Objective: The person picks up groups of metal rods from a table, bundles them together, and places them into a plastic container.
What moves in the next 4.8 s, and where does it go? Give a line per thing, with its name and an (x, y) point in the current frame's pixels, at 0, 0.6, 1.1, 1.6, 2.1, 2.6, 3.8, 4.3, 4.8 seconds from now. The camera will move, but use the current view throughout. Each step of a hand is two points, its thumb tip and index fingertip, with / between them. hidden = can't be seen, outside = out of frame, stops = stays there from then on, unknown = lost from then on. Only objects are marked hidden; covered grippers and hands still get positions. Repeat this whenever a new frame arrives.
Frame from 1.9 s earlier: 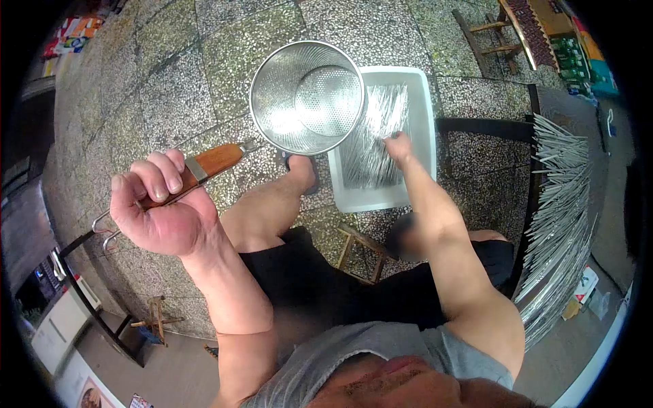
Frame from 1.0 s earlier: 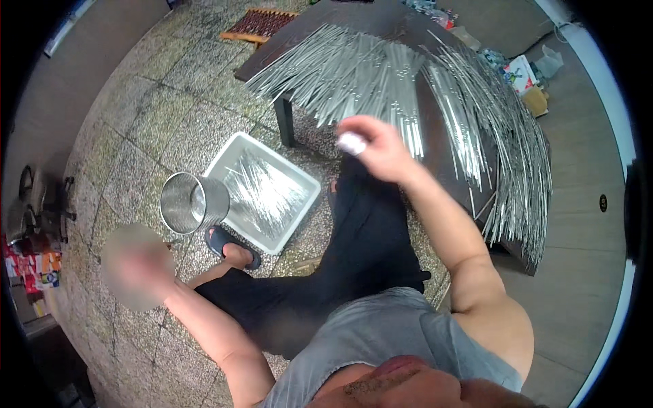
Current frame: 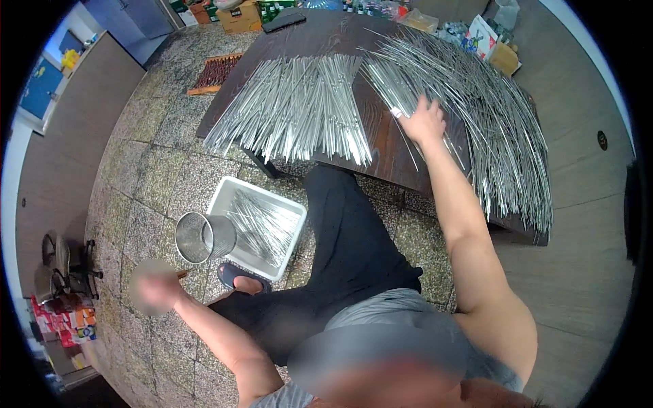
mesh strainer with wooden handle: (203, 238) (203, 237) (203, 238) (199, 239) (176, 235) (318, 80) (376, 86) (386, 88) (386, 88)
bundle of metal rods: (405, 104) (397, 102) (393, 92) (393, 92) (398, 107) (424, 112) (426, 113) (431, 115) (425, 163)
left hand: (140, 275)/(148, 281) (139, 278)/(146, 282) (140, 281)/(150, 290) (137, 292)/(149, 301) (97, 337)/(117, 342) (97, 54)/(111, 80) outside (355, 33)/(342, 33) (422, 184)/(433, 198)
right hand: (398, 111)/(426, 96) (393, 109)/(413, 103) (393, 99)/(412, 92) (396, 98)/(409, 96) (398, 109)/(409, 110) (419, 118)/(427, 118) (412, 120)/(424, 120) stops

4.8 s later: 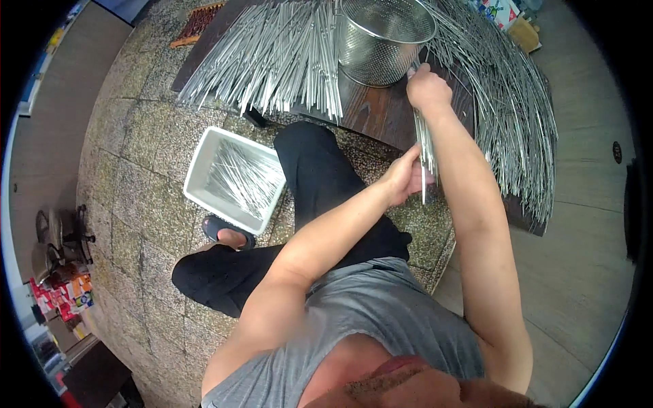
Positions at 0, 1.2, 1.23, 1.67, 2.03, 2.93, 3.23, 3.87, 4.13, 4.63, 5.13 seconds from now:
bundle of metal rods: (421, 124) (420, 125) (419, 125) (426, 127) (426, 123) (440, 145) (462, 142) (512, 148) (525, 149) (531, 164) (552, 182)
left hand: (416, 146)/(428, 163) (418, 148)/(434, 162) (419, 149)/(434, 162) (420, 150)/(437, 165) (428, 160)/(440, 168) (449, 166)/(453, 179) (441, 165)/(442, 178) (428, 155)/(426, 157) (445, 134)/(446, 129) (454, 125)/(454, 123) (467, 236)/(471, 233)
right hand: (412, 72)/(424, 76) (410, 81)/(418, 68) (411, 81)/(418, 68) (419, 96)/(424, 82) (421, 118)/(425, 99) (420, 114)/(427, 115) (444, 113)/(445, 116) (505, 116)/(495, 113) (521, 119)/(509, 113) (530, 150)/(520, 141) (561, 158)/(549, 144)

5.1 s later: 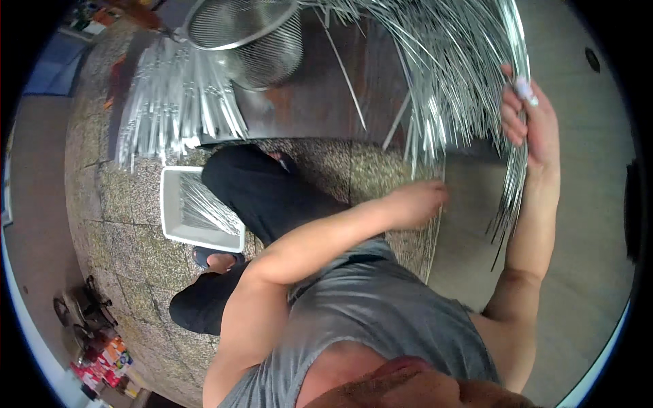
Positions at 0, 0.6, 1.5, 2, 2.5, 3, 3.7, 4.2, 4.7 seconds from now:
bundle of metal rods: (520, 117) (537, 112) outside outside outside (355, 7) (386, 5) (381, 37) (440, 23)
left hand: (436, 201)/(441, 197) (445, 229)/(455, 219) outside (371, 1)/outside (384, 3)/outside (386, 7)/(366, 0) (396, 35)/(384, 18) (395, 52)/(380, 50) (420, 65)/(385, 16)
right hand: (524, 84)/(504, 71) (542, 68)/(520, 44) outside (307, 16)/outside (307, 37)/(322, 6) (315, 76)/(321, 45) (345, 3)/(355, 2) outside unknown

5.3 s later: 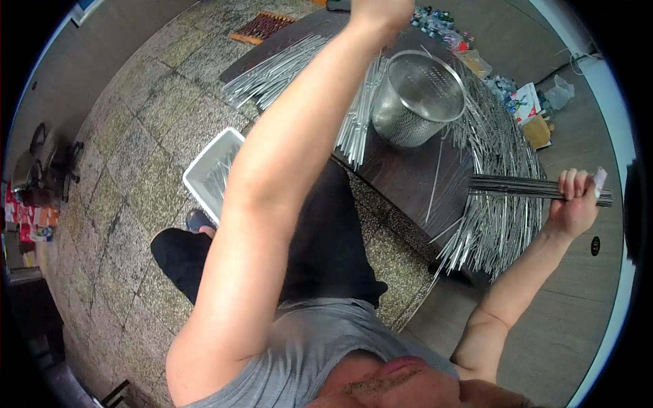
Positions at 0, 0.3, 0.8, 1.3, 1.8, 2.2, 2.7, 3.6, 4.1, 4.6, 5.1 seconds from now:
mesh strainer with wooden handle: (416, 97) (355, 118) (272, 157) (221, 185) (218, 183) (213, 182) (204, 184) (219, 183) (235, 178) (235, 175) (222, 185)
bundle of metal rods: (539, 189) (489, 174) (344, 149) (208, 146) (219, 160) (219, 165) (217, 162) (231, 142) stops

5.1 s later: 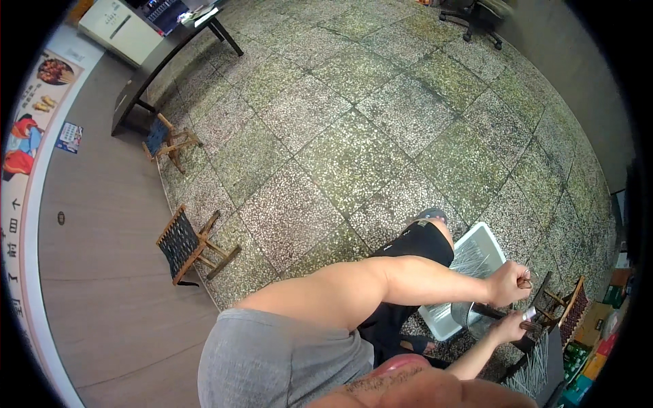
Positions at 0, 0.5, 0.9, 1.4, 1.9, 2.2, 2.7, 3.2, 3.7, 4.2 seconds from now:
mesh strainer with wooden handle: (475, 316) (488, 305) (499, 310) (502, 311) (502, 310) (503, 307) (502, 309) (501, 314) (531, 309) (523, 310)
bundle of metal rods: (507, 317) (504, 314) (504, 326) (511, 321) (508, 312) (511, 312) (512, 316) (521, 331) (546, 356) (537, 334)
left hand: (525, 289)/(517, 288) (521, 276)/(512, 283) (520, 275)/(512, 281) (519, 278)/(512, 284) (519, 275)/(512, 282) (519, 274)/(513, 281) (520, 276)/(514, 282) (508, 282)/(518, 272) (529, 270)/(539, 252) (531, 275)/(541, 259)
right hand: (528, 311)/(524, 311) (520, 308)/(518, 309) (520, 321)/(516, 325) (523, 312)/(519, 318) (521, 301)/(517, 307) (527, 300)/(520, 306) (527, 308)/(520, 312) (550, 330)/(540, 330) (571, 377)/(558, 374) (564, 335)/(555, 334)

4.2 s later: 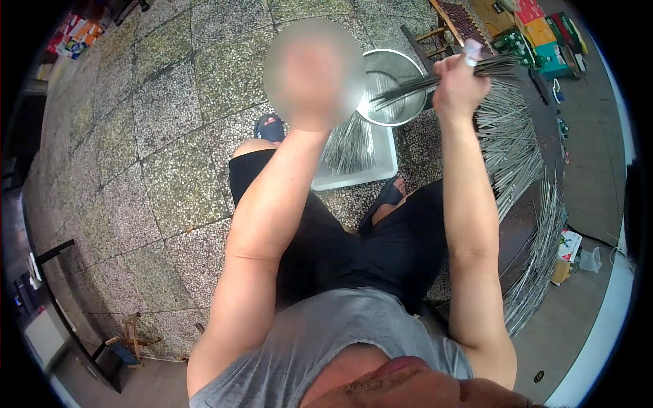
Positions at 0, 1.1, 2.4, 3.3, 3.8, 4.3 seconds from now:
mesh strainer with wooden handle: (390, 88) (368, 104) (369, 105) (368, 106) (389, 91) hidden
bundle of metal rods: (442, 79) (396, 101) (406, 93) (403, 97) (445, 82) hidden
left hand: (348, 59)/(334, 38) (350, 60)/(344, 72) (338, 58)/(342, 74) (339, 62)/(341, 76) (323, 65)/(326, 80) (305, 43)/(308, 49)
right hand: (468, 45)/(459, 56) (398, 77)/(401, 84) (411, 67)/(416, 74) (410, 65)/(409, 76) (470, 60)/(484, 50) (584, 66)/(569, 68)

